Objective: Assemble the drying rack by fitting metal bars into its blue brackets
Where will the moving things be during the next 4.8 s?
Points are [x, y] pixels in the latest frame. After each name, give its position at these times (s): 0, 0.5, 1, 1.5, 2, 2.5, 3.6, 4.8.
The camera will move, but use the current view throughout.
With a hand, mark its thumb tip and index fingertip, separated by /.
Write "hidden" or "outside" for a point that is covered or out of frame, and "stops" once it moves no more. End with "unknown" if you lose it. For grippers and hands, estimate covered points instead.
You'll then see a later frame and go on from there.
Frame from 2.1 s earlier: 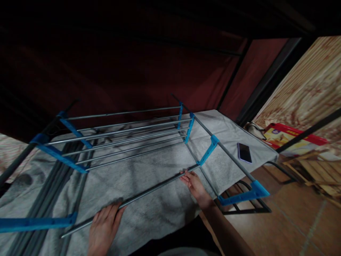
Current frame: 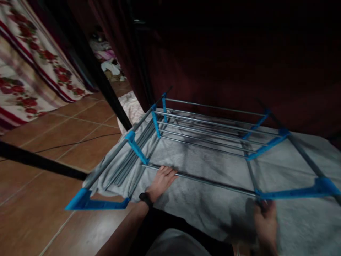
left hand: [177, 176]/[177, 174] [179, 177]/[179, 174] [179, 178]/[179, 175] [166, 175]/[169, 170] [144, 170]/[146, 166] [145, 167]/[147, 165] stops

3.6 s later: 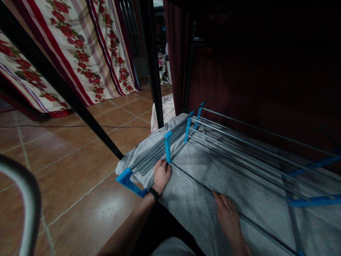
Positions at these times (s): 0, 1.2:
right hand: [221, 205]/[213, 194] [214, 201]/[214, 194]

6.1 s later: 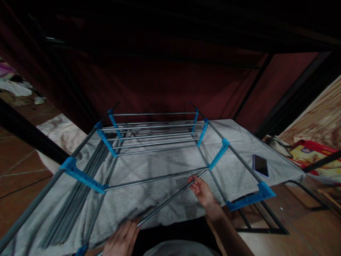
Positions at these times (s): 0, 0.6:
grey metal bar: [163, 205] [171, 186]
left hand: [131, 234]/[139, 224] [150, 209]/[152, 198]
right hand: [194, 176]/[195, 179] [205, 157]/[205, 158]

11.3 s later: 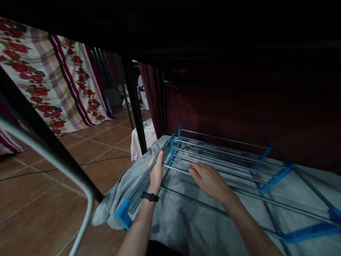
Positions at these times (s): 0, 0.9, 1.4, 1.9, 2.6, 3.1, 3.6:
grey metal bar: [207, 207] [207, 207] [207, 207] [207, 207] [208, 202] [214, 208] [210, 207]
grey metal bar: [218, 184] [226, 187] [225, 185] [222, 185] [208, 177] [216, 185] [216, 185]
left hand: [162, 151]/[164, 154] [159, 151]/[163, 158] [153, 154]/[162, 155] [154, 154]/[159, 152] [178, 195]/[179, 190] [177, 195]/[179, 192] [164, 203]/[163, 192]
right hand: [190, 169]/[187, 168] [197, 179]/[197, 182] [197, 179]/[193, 176] [194, 180]/[190, 174] [283, 248]/[291, 243] unknown

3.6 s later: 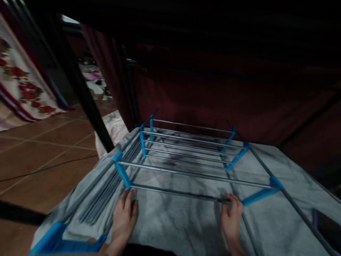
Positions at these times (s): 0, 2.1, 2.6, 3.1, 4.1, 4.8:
drying rack frame with blue brackets: [185, 160] [187, 157] [191, 156] stops
grey metal bar: [184, 195] [186, 190] [192, 186] [191, 185] [189, 183] [191, 182]
grey metal bar: [189, 174] [194, 167] [201, 165] [199, 164] [192, 162] [195, 161]
left hand: [136, 202]/[135, 191] [136, 174]/[135, 177] [143, 169]/[142, 171] [143, 170]/[142, 171] stops

